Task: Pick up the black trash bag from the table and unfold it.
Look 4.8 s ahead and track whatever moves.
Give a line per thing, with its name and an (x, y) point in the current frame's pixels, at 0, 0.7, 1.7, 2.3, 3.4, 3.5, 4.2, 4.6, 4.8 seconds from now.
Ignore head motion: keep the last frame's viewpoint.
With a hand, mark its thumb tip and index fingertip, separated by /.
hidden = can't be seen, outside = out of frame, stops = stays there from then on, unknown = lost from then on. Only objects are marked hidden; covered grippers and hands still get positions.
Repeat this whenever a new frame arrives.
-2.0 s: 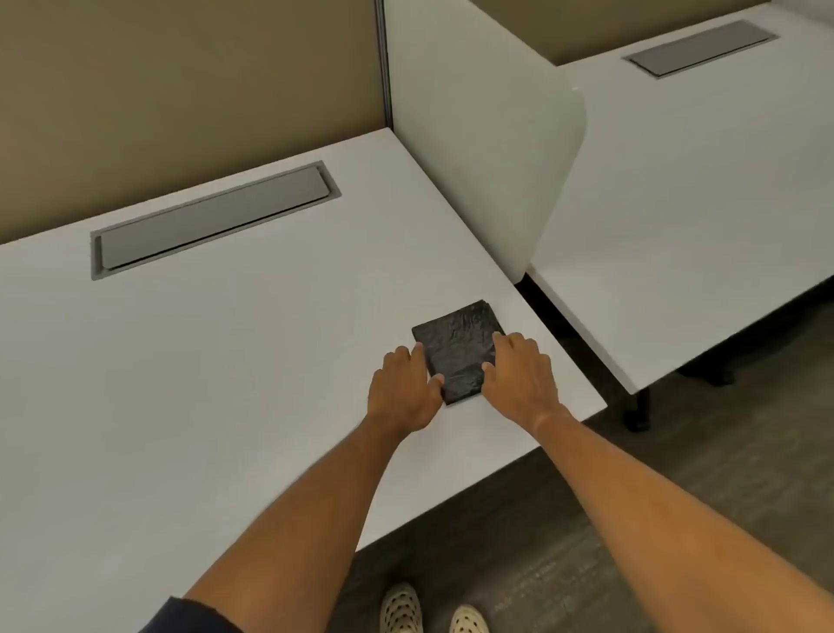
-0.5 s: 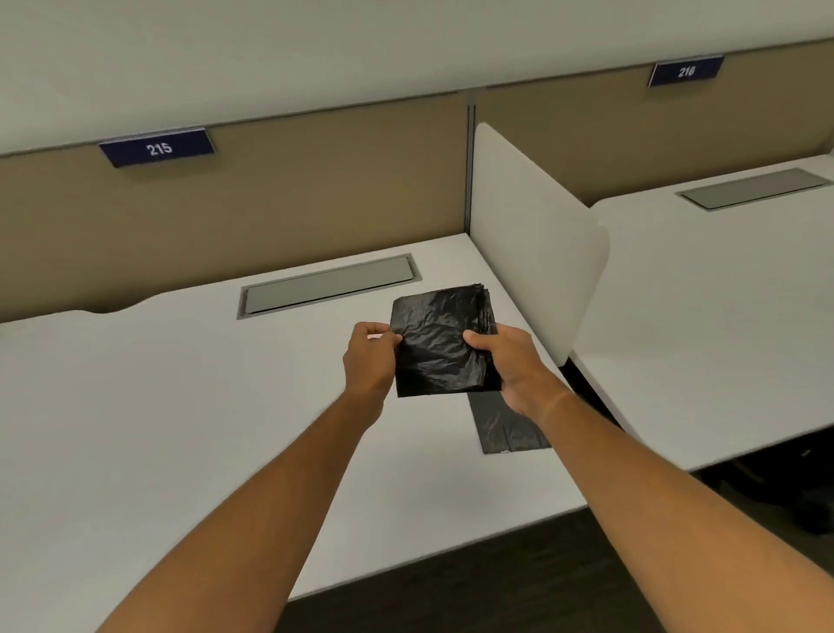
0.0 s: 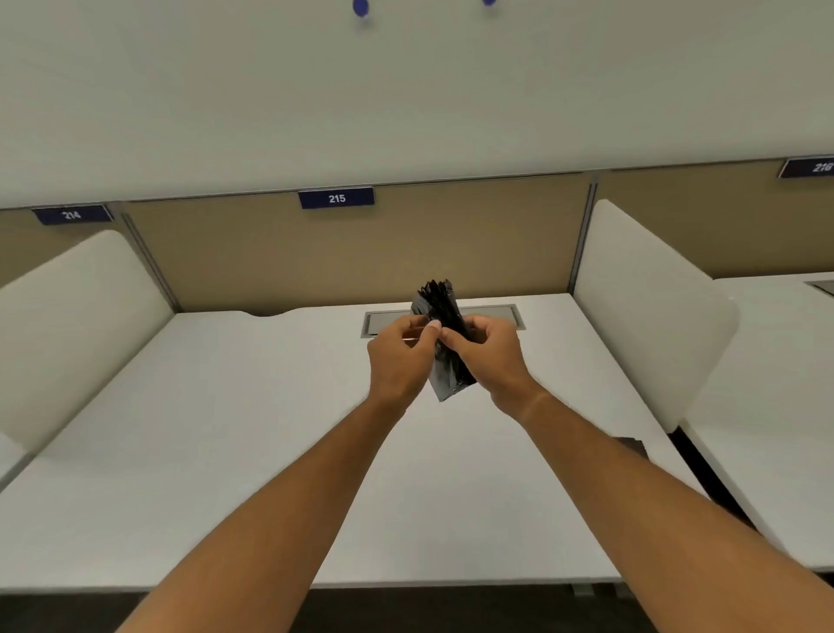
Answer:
black trash bag: (446, 342) (258, 351) (249, 366) (268, 394) (221, 385) (223, 385) (258, 371) (242, 386) (248, 365)
left hand: (431, 319)/(431, 316) (250, 324)/(257, 327) (245, 303)/(251, 314) (164, 306)/(164, 323) (229, 283)/(217, 287) (216, 272)/(205, 286) (226, 309)/(212, 255) (206, 289)/(215, 298) (140, 276)/(159, 279)
right hand: (442, 328)/(443, 327) (270, 334)/(255, 341) (233, 313)/(240, 332) (359, 318)/(369, 336) (219, 271)/(217, 283) (231, 268)/(229, 281) (254, 250)/(242, 266) (243, 303)/(243, 284) (329, 295)/(317, 301)

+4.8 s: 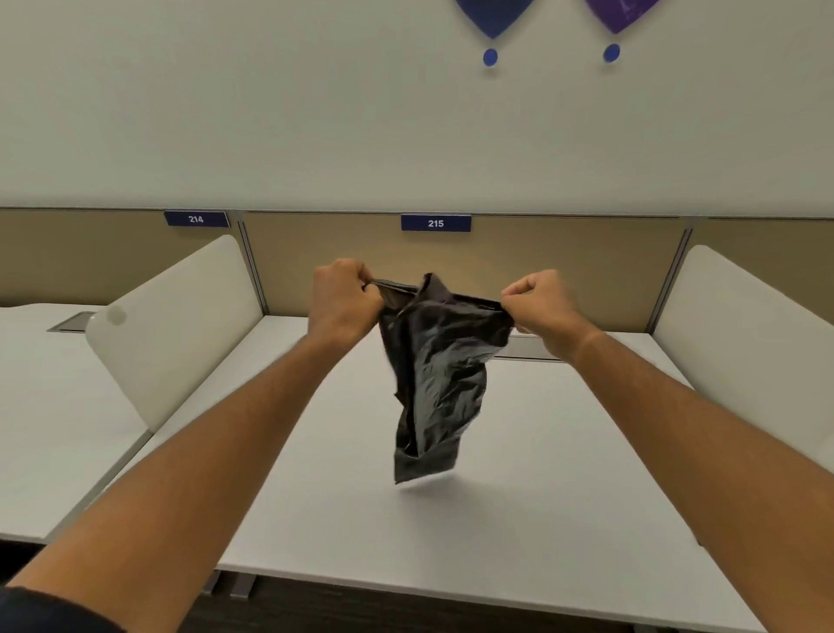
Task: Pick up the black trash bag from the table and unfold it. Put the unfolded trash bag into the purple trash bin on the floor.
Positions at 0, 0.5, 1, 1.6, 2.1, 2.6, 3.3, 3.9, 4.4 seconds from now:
black trash bag: (439, 369) (412, 398) (426, 382) (367, 386) (307, 450) outside outside outside outside
left hand: (364, 283)/(374, 286) (371, 274)/(381, 264) (311, 288)/(324, 274) (239, 298)/(246, 287) (171, 349)/(173, 345) outside outside outside outside
right hand: (515, 314)/(501, 318) (431, 330)/(437, 312) (483, 323)/(471, 309) (484, 301)/(477, 292) (395, 377)/(404, 388) (304, 546)/(290, 560) outside outside outside

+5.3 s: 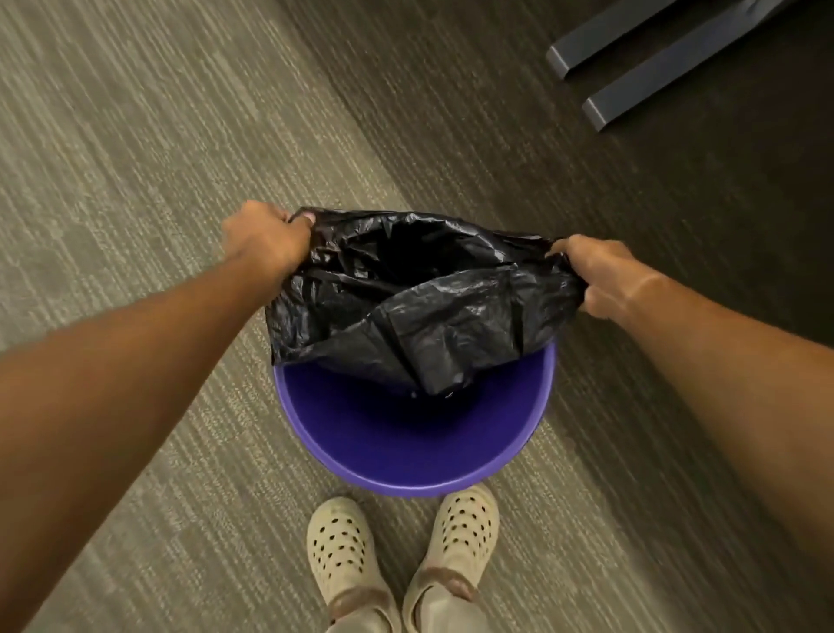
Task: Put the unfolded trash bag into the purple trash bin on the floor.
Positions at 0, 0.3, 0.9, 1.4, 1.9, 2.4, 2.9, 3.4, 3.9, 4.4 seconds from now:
black trash bag: (420, 298) (415, 303) (415, 319) (418, 330) (414, 337) (416, 350) stops
left hand: (309, 210)/(301, 236) (311, 245)/(292, 261) (282, 327)/(273, 364) (246, 383)/(246, 382) (274, 410)/(276, 387) (311, 441)/(279, 400) (303, 433)/(296, 425) (268, 328)/(285, 343) (277, 344)/(277, 342) (276, 309)/(290, 317)
right hand: (544, 254)/(542, 252) (536, 280)/(544, 282) (568, 383)/(553, 388) (595, 439)/(587, 426) (527, 477)/(524, 448) (500, 509)/(509, 471) (493, 482)/(498, 458) (556, 398)/(540, 389) (530, 393)/(519, 388) (554, 342)/(525, 355)

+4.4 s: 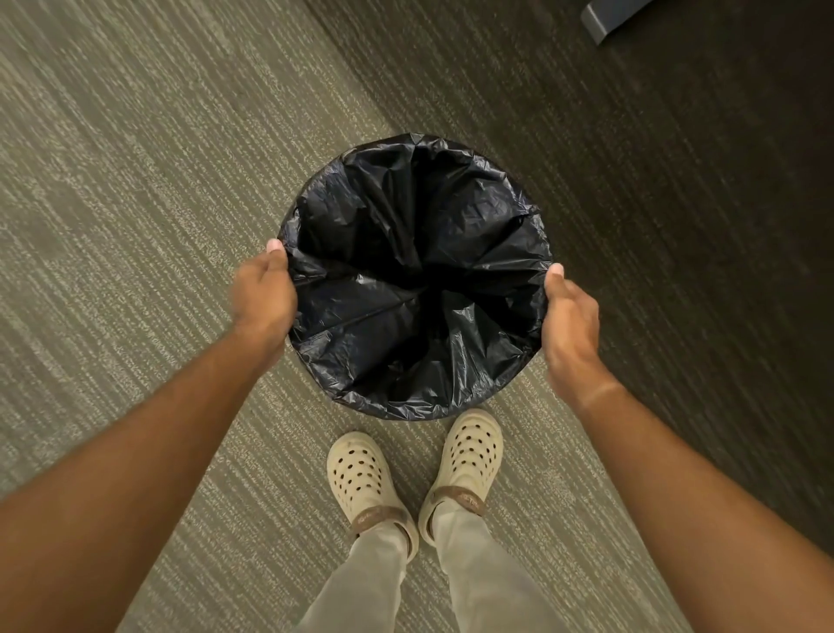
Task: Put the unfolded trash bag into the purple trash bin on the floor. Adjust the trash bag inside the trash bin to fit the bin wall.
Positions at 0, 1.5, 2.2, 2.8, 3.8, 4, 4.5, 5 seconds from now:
black trash bag: (416, 277) (447, 288) stops
left hand: (277, 246)/(291, 256) (405, 357)/(398, 331) (427, 301)/(435, 247) (400, 345)/(392, 308) (419, 326)/(419, 290) (405, 341)/(397, 306) (402, 335)/(396, 311) (410, 251)/(415, 216)
right hand: (553, 263)/(525, 279) (440, 298)/(440, 289) (424, 363)/(429, 328) (427, 356)/(421, 332) (432, 328)/(435, 294) (453, 323)/(453, 292) (442, 325)/(449, 302) (482, 234)/(481, 194)

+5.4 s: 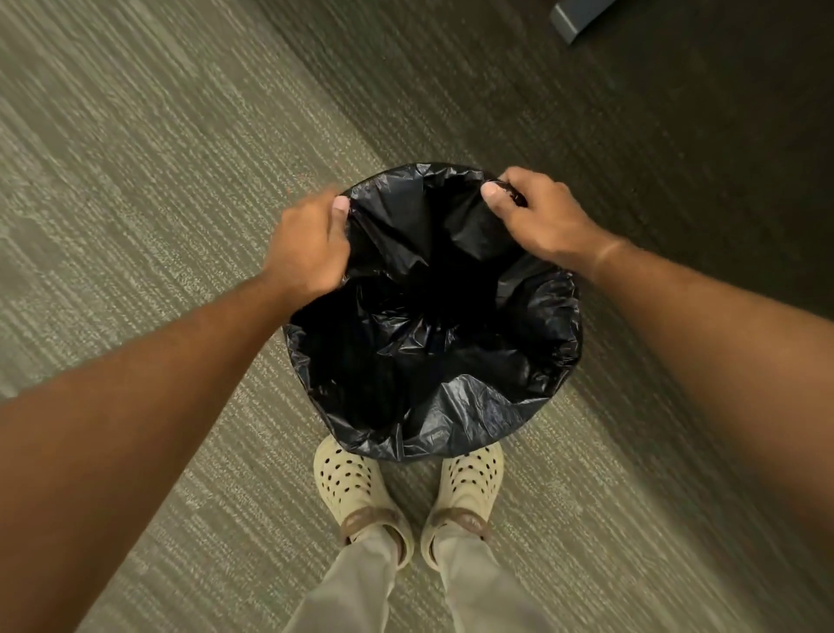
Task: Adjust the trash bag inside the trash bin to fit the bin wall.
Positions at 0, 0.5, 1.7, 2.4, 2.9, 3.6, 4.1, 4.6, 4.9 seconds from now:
left hand: (339, 195)/(340, 212) (337, 196)/(327, 229) (285, 314)/(313, 327) (299, 387)/(315, 396) (321, 414)/(343, 403) (354, 421)/(377, 392) (279, 350)/(318, 352) (279, 347)/(316, 350) (295, 297)/(306, 298)
right hand: (487, 185)/(499, 209) (491, 181)/(526, 222) (592, 285)/(559, 334) (572, 375)/(546, 385) (549, 411)/(518, 424) (528, 412)/(493, 384) (596, 354)/(562, 348) (606, 357)/(551, 362) (580, 339)/(552, 350)

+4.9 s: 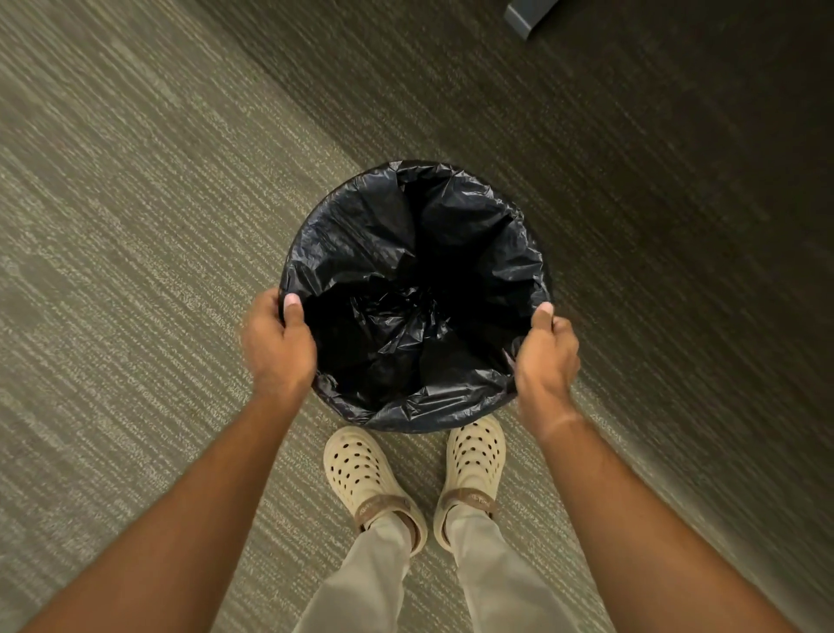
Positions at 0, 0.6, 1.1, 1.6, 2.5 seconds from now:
black trash bag: (416, 296) (495, 245) (618, 78) (638, 23) (642, 34)
purple trash bin: (416, 298) (500, 242) (628, 68) (646, 15) (651, 25)
left hand: (286, 294)/(297, 295) (352, 208)/(348, 214) (474, 31)/(469, 50) outside/(497, 1) outside
right hand: (551, 307)/(529, 321) (631, 268)/(612, 277) (760, 120)/(728, 134) (766, 66)/(743, 82) (760, 78)/(733, 96)

